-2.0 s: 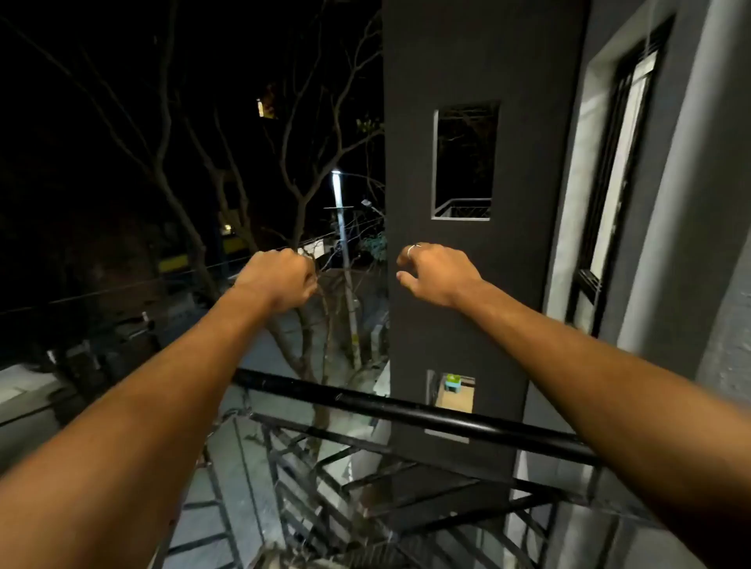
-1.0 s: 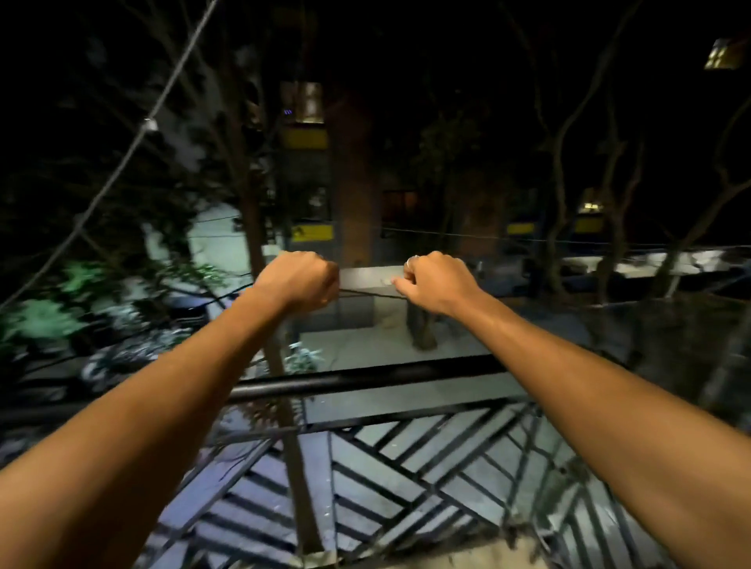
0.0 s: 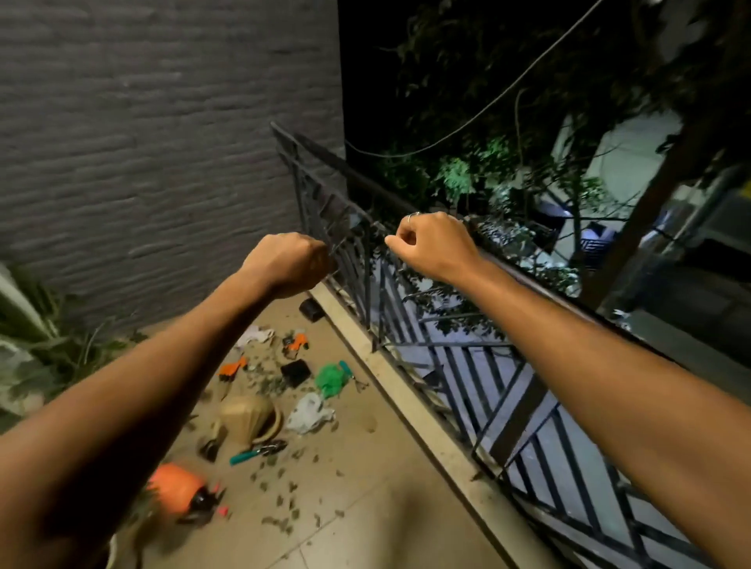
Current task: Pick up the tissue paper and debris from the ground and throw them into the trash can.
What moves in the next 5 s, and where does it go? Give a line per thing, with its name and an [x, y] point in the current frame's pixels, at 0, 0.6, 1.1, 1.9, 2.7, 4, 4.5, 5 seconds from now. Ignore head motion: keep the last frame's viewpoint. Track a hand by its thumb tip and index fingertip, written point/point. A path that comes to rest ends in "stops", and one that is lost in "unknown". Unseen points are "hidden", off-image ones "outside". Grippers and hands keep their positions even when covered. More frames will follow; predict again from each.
large white tissue: [309, 413] [309, 413] [309, 413] [309, 413] [309, 413] [300, 422] stops
flat brown cardboard scrap: [366, 420] [366, 420] [366, 420] [366, 420] [355, 436] hidden hidden hidden
left hand: [323, 260]/[318, 266] [248, 316]/[250, 307] [275, 324]/[278, 323] [340, 422]/[342, 420] [338, 434]/[337, 434] [289, 425]/[293, 427] [279, 413]/[285, 419] [286, 406]/[291, 408]
right hand: [387, 237]/[405, 249] [292, 287]/[305, 294] [303, 303]/[309, 309] [355, 414]/[361, 414] [355, 427]/[361, 429] [306, 413]/[310, 412] unknown

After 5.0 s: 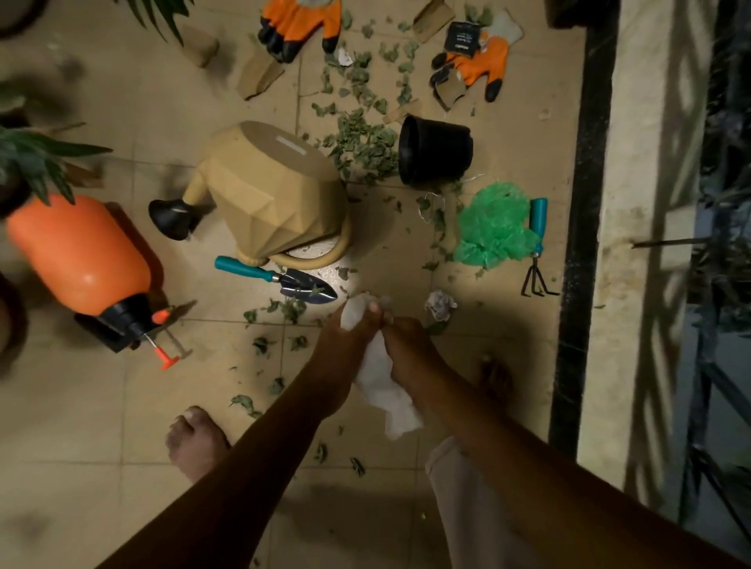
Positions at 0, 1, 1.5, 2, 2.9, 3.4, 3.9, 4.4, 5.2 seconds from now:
large white tissue: [378, 366] [364, 364] [360, 346] [368, 369] [317, 361] [281, 387] [239, 371] [217, 363] [189, 19]
left hand: [379, 302]/[388, 305] [368, 327]/[376, 315] [367, 322]/[367, 330] [377, 358]/[378, 351] [325, 343]/[327, 339] [292, 328]/[290, 366] [258, 299]/[276, 332] [247, 310]/[277, 287] outside/[205, 11]
right hand: [380, 318]/[368, 330] [375, 338]/[373, 338] [421, 310]/[438, 293] [436, 302]/[442, 295] [365, 310]/[365, 301] [361, 298]/[356, 308] [258, 336]/[269, 354] [249, 294]/[295, 297] [258, 55]/[273, 52]

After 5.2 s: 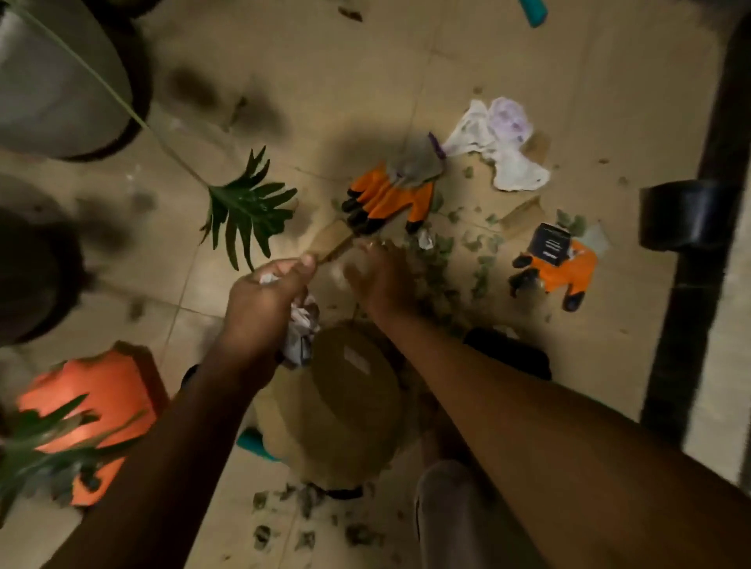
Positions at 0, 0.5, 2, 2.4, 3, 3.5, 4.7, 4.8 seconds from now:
large white tissue: [298, 326] [295, 303] [269, 323] [270, 317] [241, 341] outside hidden hidden
torn brown cardboard piece: [281, 205] [281, 205] hidden hidden [314, 264] hidden hidden hidden
left hand: [315, 255]/[313, 288] [309, 254]/[305, 246] [271, 259]/[269, 272] [272, 259]/[267, 263] [236, 277]/[224, 270] unknown
right hand: [344, 260]/[358, 247] [350, 245]/[357, 228] unknown

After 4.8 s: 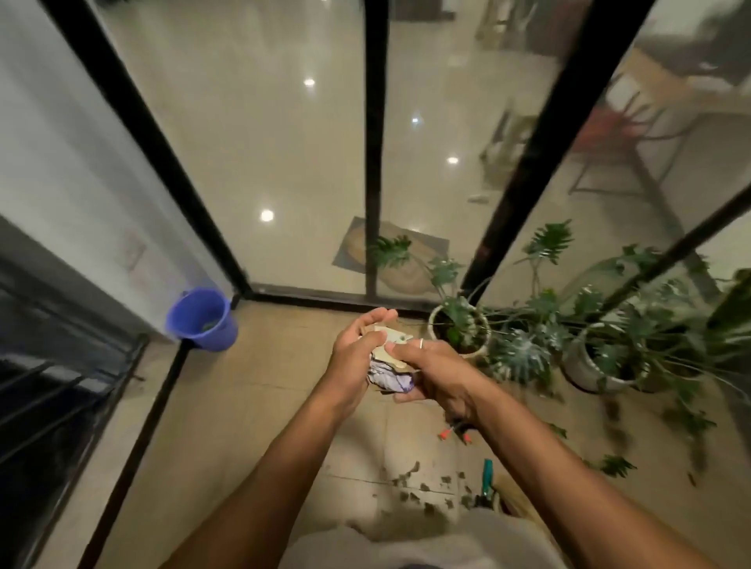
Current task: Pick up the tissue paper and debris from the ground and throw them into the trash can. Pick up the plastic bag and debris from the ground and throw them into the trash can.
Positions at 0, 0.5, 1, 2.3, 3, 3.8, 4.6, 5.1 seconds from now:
large white tissue: [391, 371] [244, 333] [184, 278] [198, 316] [198, 316] hidden hidden hidden
torn brown cardboard piece: [392, 347] [217, 312] [155, 253] hidden hidden hidden hidden hidden
left hand: [382, 340]/[388, 319] [211, 315]/[216, 309] [155, 262]/[155, 262] [186, 305]/[189, 312] [189, 252]/[194, 254] [416, 376]/[421, 379] outside outside
right hand: [385, 348]/[382, 354] [213, 309]/[216, 311] [155, 243]/[160, 235] [199, 283]/[195, 283] [212, 238]/[214, 239] [443, 419]/[444, 416] outside outside

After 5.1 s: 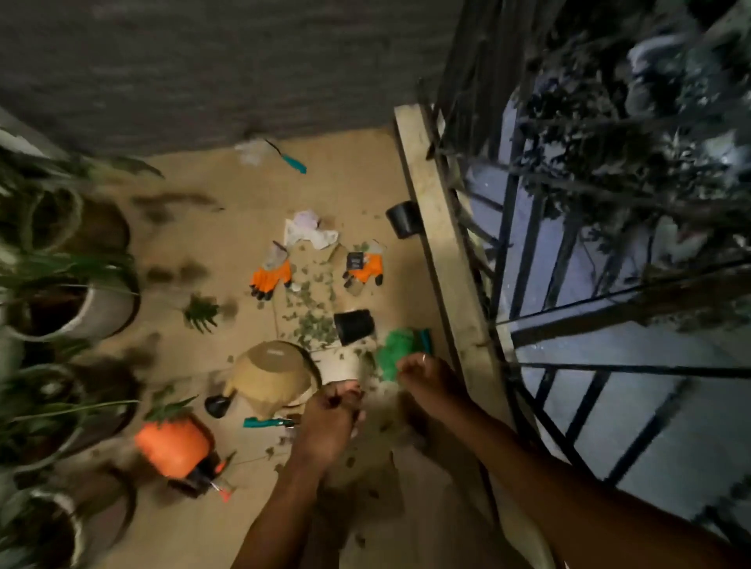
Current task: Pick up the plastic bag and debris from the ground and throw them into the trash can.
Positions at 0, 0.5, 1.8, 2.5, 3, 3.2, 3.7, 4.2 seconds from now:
green plastic bag: [397, 352] [399, 352] [321, 331] [326, 324] [328, 328] [327, 333] [325, 326] [326, 350]
folded cardboard scrap: hidden [355, 288] [355, 288] [355, 288] [352, 288] [345, 291] [322, 300] hidden
left hand: [354, 393]/[364, 391] [372, 375]/[374, 375] [303, 307]/[316, 306] [309, 292]/[319, 301] [315, 309]/[317, 300] [314, 311]/[317, 305] [311, 286]/[322, 297] [312, 325]/[314, 313]
right hand: [397, 370]/[395, 372] [390, 373]/[394, 363] [311, 315]/[315, 310] [319, 308]/[320, 302] [348, 299]/[356, 280] [355, 282]/[358, 283] [324, 294]/[322, 296] [333, 314]/[339, 305]

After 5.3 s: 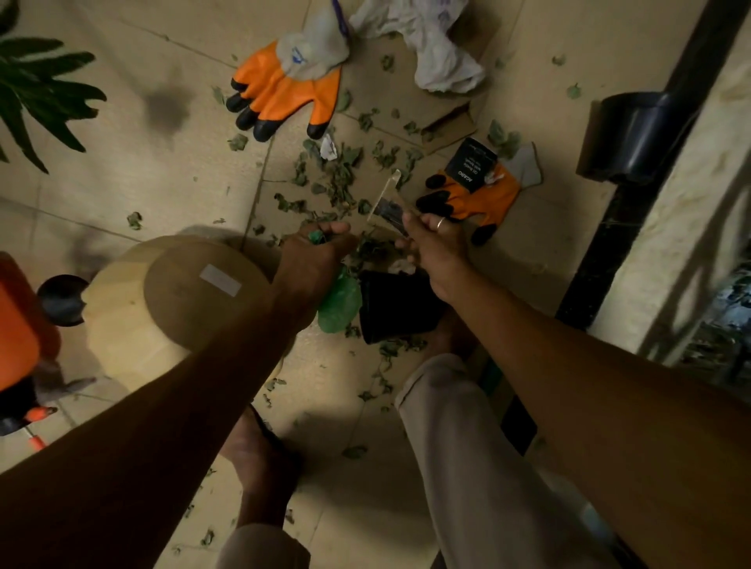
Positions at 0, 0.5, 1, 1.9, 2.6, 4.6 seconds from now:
green plastic bag: [339, 299] [355, 293] [312, 272] [334, 237] [355, 246] [349, 222]
thin cardboard scrap: [388, 205] [337, 220] hidden hidden hidden hidden
brown cardboard strip: [447, 128] [447, 128] [447, 128] [447, 128] [430, 128] hidden
white and lilac crumpled tissue: [422, 35] [422, 35] [422, 35] [422, 35] [422, 35] [422, 66]
left hand: [353, 233]/[351, 231] [358, 225]/[370, 204] [300, 182]/[313, 193] [339, 178]/[347, 162] [367, 148]/[379, 176] [344, 106]/[351, 148]
right hand: [404, 216]/[402, 223] [358, 230]/[373, 234] [321, 150]/[326, 135] [349, 183]/[369, 174] [438, 122]/[441, 119] [438, 67]/[443, 55]

